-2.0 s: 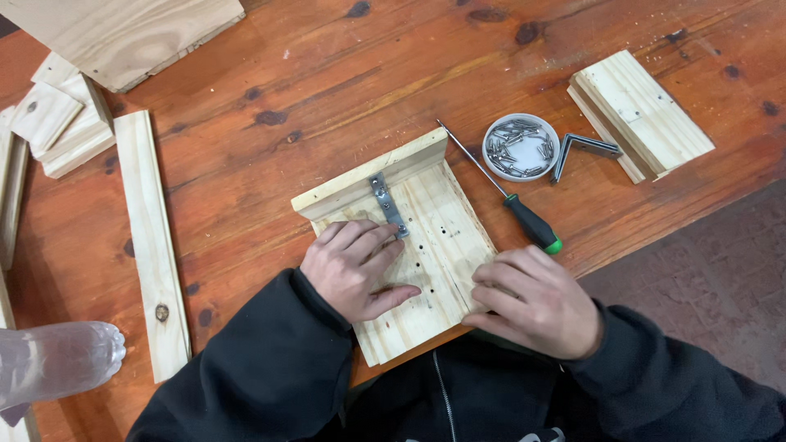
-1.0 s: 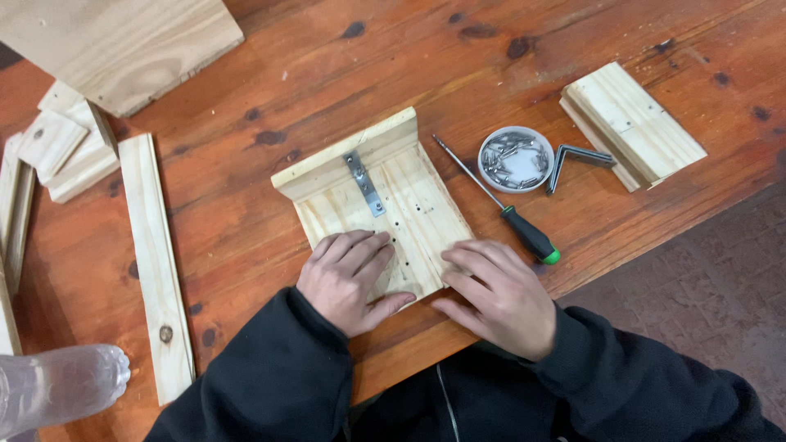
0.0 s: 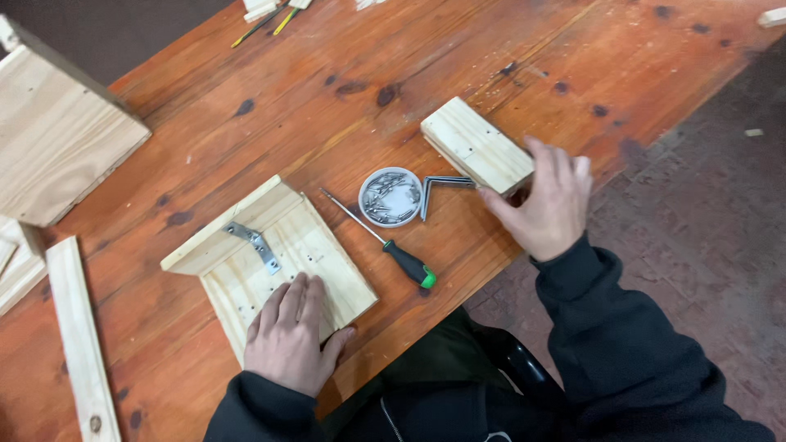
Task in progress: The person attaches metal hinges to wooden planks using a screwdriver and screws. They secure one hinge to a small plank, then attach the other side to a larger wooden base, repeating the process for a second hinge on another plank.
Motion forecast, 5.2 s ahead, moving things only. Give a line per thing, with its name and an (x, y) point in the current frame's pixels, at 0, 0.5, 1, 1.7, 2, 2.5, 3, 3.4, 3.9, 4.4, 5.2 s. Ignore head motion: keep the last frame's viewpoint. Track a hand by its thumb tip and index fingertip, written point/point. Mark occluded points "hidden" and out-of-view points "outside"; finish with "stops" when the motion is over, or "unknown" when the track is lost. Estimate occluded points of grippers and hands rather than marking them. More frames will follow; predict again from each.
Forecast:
L-shaped wooden base with bracket: (273, 268) (253, 253) (239, 256) stops
small wooden plank: (479, 144) (402, 267) (349, 326) (350, 316) (347, 317) (355, 322) (370, 329) stops
metal L-bracket: hidden hidden hidden hidden (416, 181) (384, 239) (368, 316) (385, 317) (390, 319) (387, 324) (383, 322)
left hand: (353, 330)/(315, 279) (325, 309)/(300, 268) (325, 371)/(314, 341) (344, 360)/(324, 329) (343, 362)/(322, 324) (354, 390)/(328, 325) (359, 400)/(352, 366) (376, 388)/(362, 367) (363, 367)/(343, 334) (358, 360)/(345, 334) (358, 365)/(350, 328)
right hand: (483, 190)/(528, 142) (443, 307)/(453, 229) (388, 336)/(359, 295) (436, 174)/(437, 176) (442, 175)/(435, 177) (398, 227)/(388, 228) (369, 293)/(363, 286) (388, 298)/(376, 280) (400, 323)/(387, 304) (397, 331)/(387, 311) (394, 337)/(385, 313)

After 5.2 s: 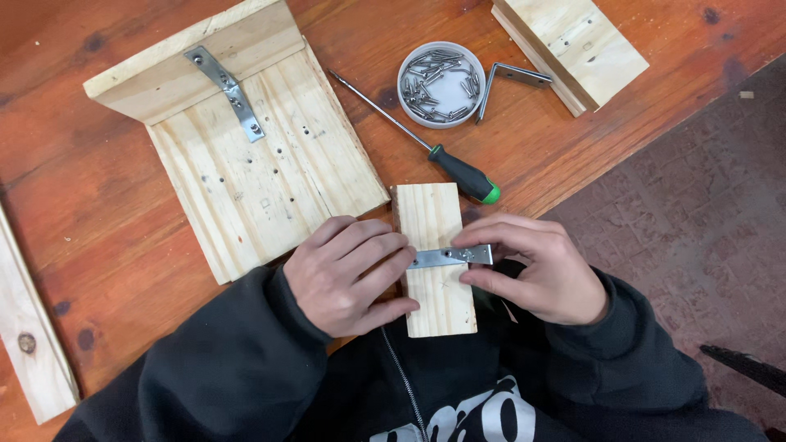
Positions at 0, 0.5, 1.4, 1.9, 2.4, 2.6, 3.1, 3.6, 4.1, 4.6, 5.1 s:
green and black screwdriver: (437, 153) (437, 153) (437, 153) (437, 153) (437, 153) (437, 153) (437, 153) (437, 153) (437, 153) (443, 151) (669, 169)
left hand: (423, 304)/(410, 258) (438, 301)/(422, 236) (441, 313)/(434, 260) (441, 339)/(435, 268) (439, 341)/(434, 266) (438, 340)/(434, 266) (437, 338)/(433, 265) (438, 338)/(434, 264) (437, 337)/(432, 263) (443, 340)/(438, 260) (440, 337)/(444, 251)
right hand: (462, 273)/(455, 244) (479, 143)/(478, 122) (472, 158)/(459, 152) (468, 249)/(462, 244) (462, 246)/(454, 225) (460, 250)/(449, 233) (455, 251)/(448, 239) (453, 252)/(452, 233) (457, 272)/(468, 224) (463, 181)/(472, 160) outside

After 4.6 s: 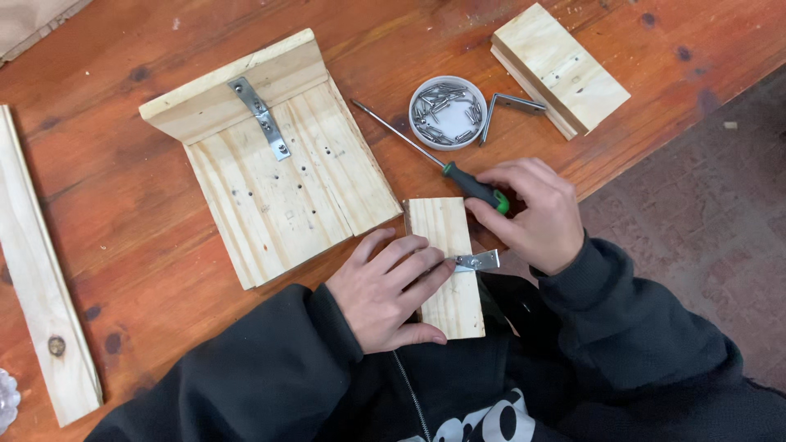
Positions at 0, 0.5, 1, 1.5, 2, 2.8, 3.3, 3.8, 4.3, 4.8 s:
green and black screwdriver: (451, 169) (650, 181) (558, 204) (537, 202) (522, 210) (525, 255) (528, 257) (529, 248) (535, 253) (536, 245)
right hand: (469, 197)/(477, 178) (748, 167)/(744, 102) (616, 188)/(707, 81) (591, 208)/(670, 90) (556, 200)/(644, 117) (560, 282)/(636, 248) (500, 276)/(585, 235) (502, 256)/(595, 204) (572, 258)/(624, 204) (516, 273)/(629, 208)

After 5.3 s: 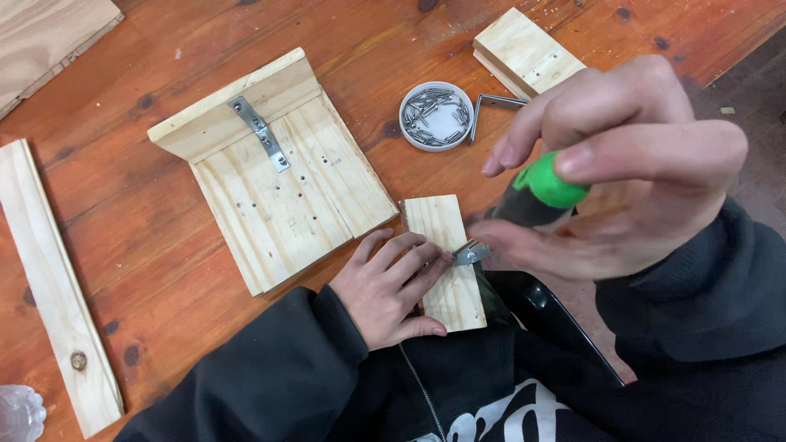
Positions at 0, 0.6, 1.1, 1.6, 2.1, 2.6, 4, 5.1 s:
metal L-bracket: (464, 255) (462, 259) (459, 260) (449, 262) (442, 261) (451, 263) (458, 257) (461, 256)
green and black screwdriver: (497, 221) (481, 221) (478, 207) (473, 233) (463, 255) (469, 237) (457, 180) (459, 176)
left hand: (449, 332)/(447, 255) (448, 342)/(444, 258) (442, 358)/(441, 266) (443, 360)/(440, 267) (443, 343)/(442, 264) (444, 344)/(441, 265) (447, 353)/(441, 263) (450, 338)/(430, 258)
right hand: (467, 234)/(581, 162) (493, 230)/(534, 158) (457, 228)/(517, 144) (464, 246)/(509, 200) (451, 263)/(465, 233) (451, 255)/(483, 197) (464, 199)/(488, 190) (449, 121)/(432, 112)

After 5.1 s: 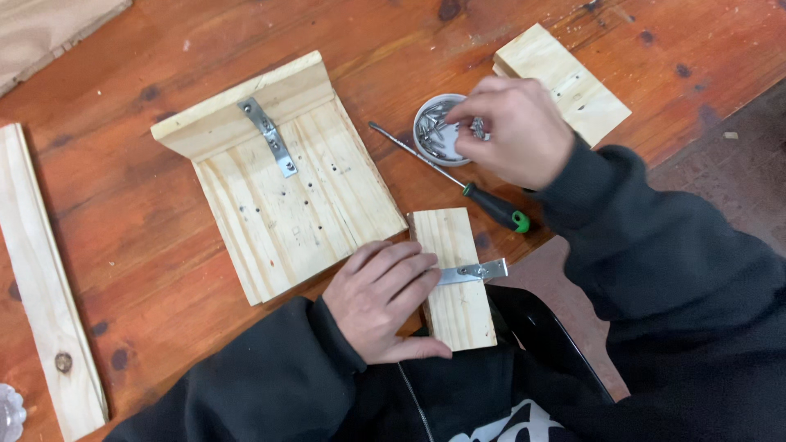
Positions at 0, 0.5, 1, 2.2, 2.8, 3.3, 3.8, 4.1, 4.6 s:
metal L-bracket: (470, 273) (467, 272) (443, 275) hidden (441, 276) stops
small metal screw: (452, 128) (446, 214) (436, 270) hidden (437, 276) stops
left hand: (454, 358)/(437, 272) (453, 342)/(428, 271) (454, 337)/(431, 267) (455, 333)/(425, 279) (448, 315)/(424, 273) stops
right hand: (465, 131)/(448, 120) (452, 213)/(441, 218) (448, 261)/(442, 266) (443, 275)/(446, 278) (444, 276)/(449, 273) (446, 278)/(453, 283) (438, 270)/(456, 270) stops

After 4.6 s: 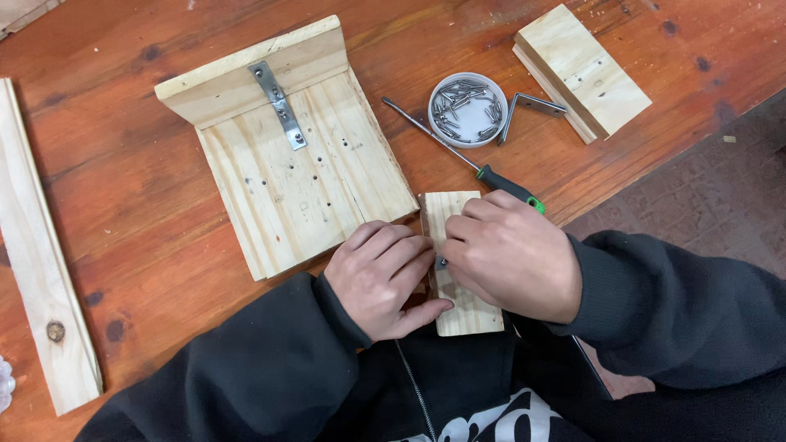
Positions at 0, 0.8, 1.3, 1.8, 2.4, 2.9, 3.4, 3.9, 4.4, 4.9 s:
metal L-bracket: (445, 263) (482, 258) stops
green and black screwdriver: (485, 173) (495, 154) (573, 193) (548, 205) (516, 230) (525, 237) (522, 223) (522, 231) (515, 230) (513, 215)
small metal screw: (442, 262) (449, 260) (464, 264) (463, 265) (465, 268) (463, 267) (465, 270) (462, 271) stops
left hand: (452, 299)/(435, 256) (457, 322)/(444, 268) (459, 319)/(447, 266) (459, 320)/(446, 266) (459, 320)/(446, 264) (459, 322)/(446, 266) (458, 321)/(446, 266) (458, 321)/(445, 266) (457, 318)/(443, 266) (453, 302)/(442, 263)
right hand: (446, 259)/(460, 259) (532, 177)/(528, 154) (649, 178)/(740, 50) (605, 203)/(671, 87) (535, 243)/(625, 144) (510, 252)/(650, 175) (517, 223)/(654, 134) (570, 243)/(679, 156) (515, 242)/(620, 182) (497, 229)/(629, 125)

